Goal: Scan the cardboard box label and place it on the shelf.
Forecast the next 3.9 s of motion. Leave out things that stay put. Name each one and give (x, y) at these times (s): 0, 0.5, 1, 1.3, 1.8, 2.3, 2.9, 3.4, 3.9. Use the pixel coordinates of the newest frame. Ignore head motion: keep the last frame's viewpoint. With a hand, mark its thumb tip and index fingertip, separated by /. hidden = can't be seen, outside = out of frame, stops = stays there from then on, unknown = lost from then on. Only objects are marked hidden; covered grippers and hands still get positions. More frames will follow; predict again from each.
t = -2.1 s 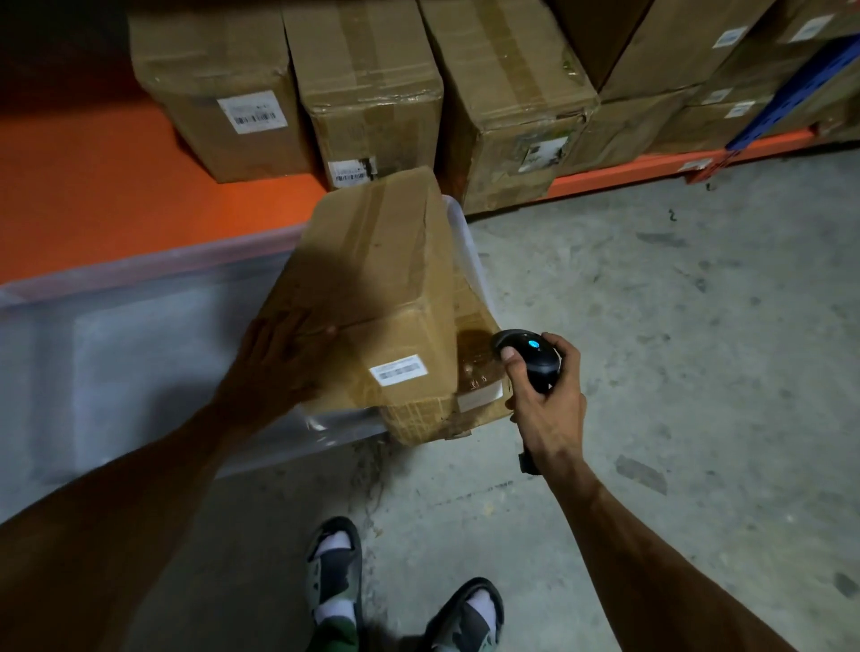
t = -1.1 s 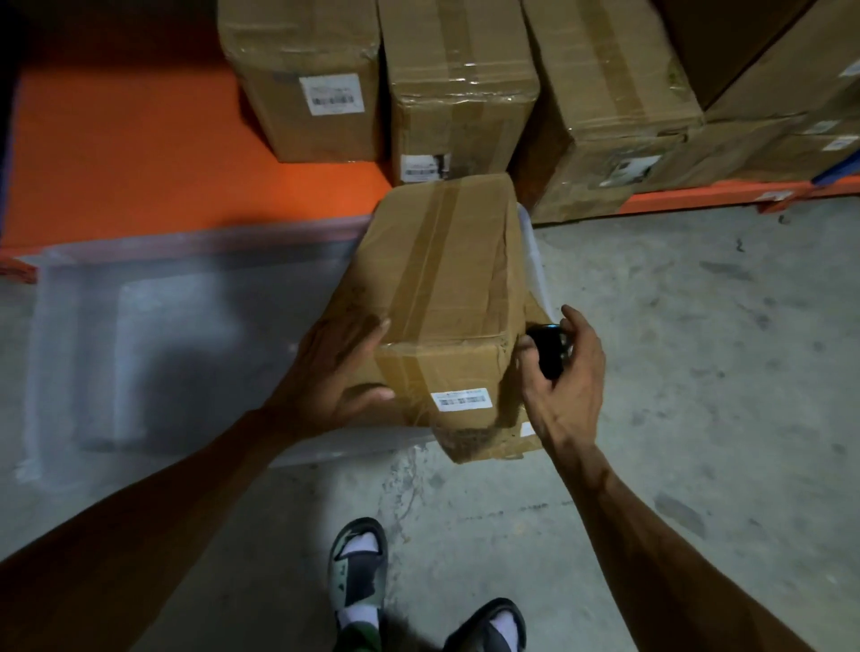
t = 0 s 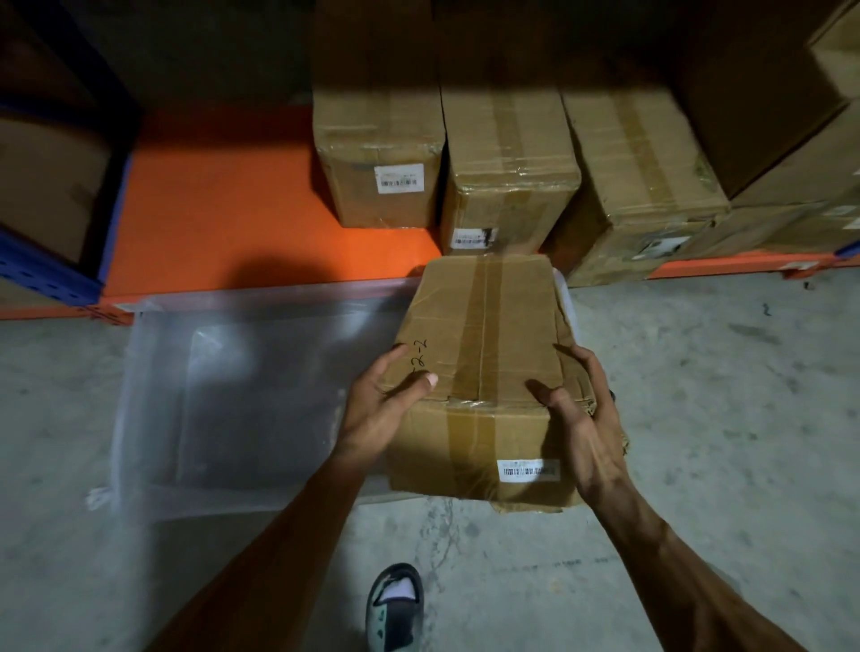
large cardboard box with barcode label: (484, 376) (558, 461) hidden hidden hidden hidden hidden hidden hidden
left hand: (432, 384)/(413, 349) (455, 441)/(408, 352) unknown
right hand: (540, 389)/(565, 344) (756, 513)/(770, 385) unknown

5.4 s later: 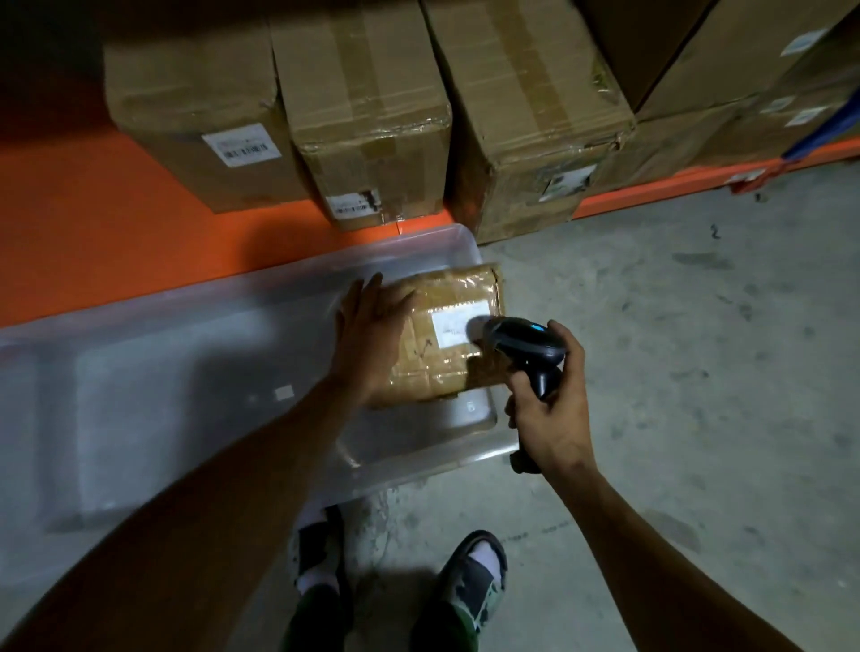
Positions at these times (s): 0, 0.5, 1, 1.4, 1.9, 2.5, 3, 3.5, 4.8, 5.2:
small cardboard box with shiny tape: (430, 336) (418, 331) (415, 322) (414, 319) (392, 286) (398, 343) (399, 328) (391, 319) (400, 355) (408, 364)
black handheld barcode scanner: (532, 366) (485, 343) (479, 336) (480, 338) (459, 358) (450, 413) (432, 405) (422, 398) (410, 423) (410, 423)
left hand: (399, 319)/(409, 291) (414, 371)/(401, 288) (411, 363)/(400, 277) (411, 358)/(399, 274) (386, 334)/(412, 305) (406, 295)/(413, 270) (407, 317)/(425, 276) (405, 316)/(424, 275) (395, 292)/(353, 235) (383, 283)/(361, 278)
right hand: (517, 377)/(552, 323) (459, 336)/(497, 307) (453, 327)/(491, 301) (454, 328)/(494, 302) (440, 341)/(479, 313) (450, 361)/(481, 345) (427, 357)/(454, 349) (416, 363)/(452, 348) (432, 298)/(468, 232) (440, 263)/(463, 269)

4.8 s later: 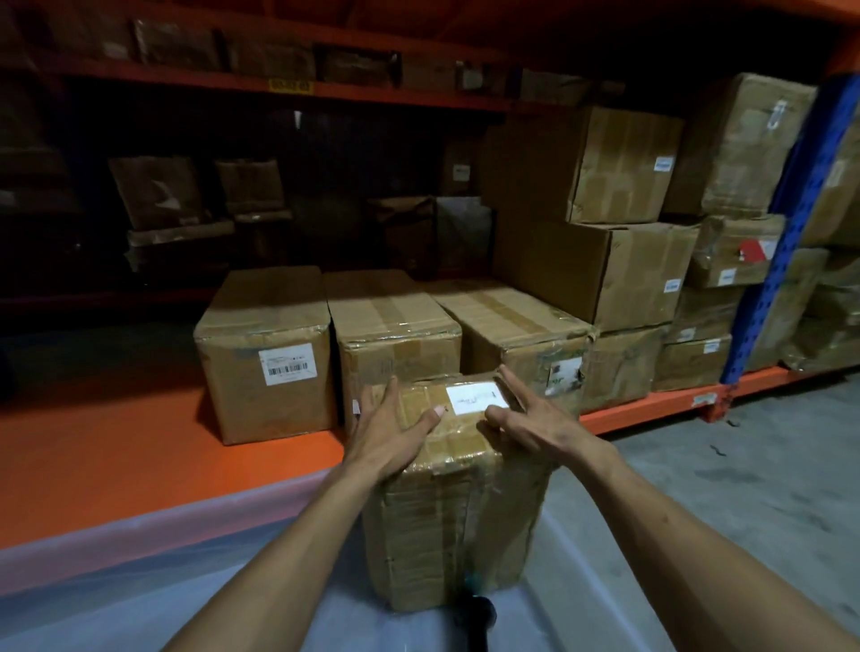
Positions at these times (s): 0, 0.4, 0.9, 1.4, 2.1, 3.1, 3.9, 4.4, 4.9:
small cardboard box with shiny tape: (454, 484) (465, 494) (486, 535) (464, 538) (491, 339) hidden hidden outside outside
left hand: (442, 406)/(395, 375) (431, 396)/(404, 408) (454, 485)/(419, 500) (457, 568)/(396, 539) (470, 333)/(395, 325) unknown
right hand: (482, 404)/(500, 362) (482, 378)/(502, 397) (504, 472)/(525, 475) (483, 543)/(510, 503) (534, 314)/(579, 339) unknown

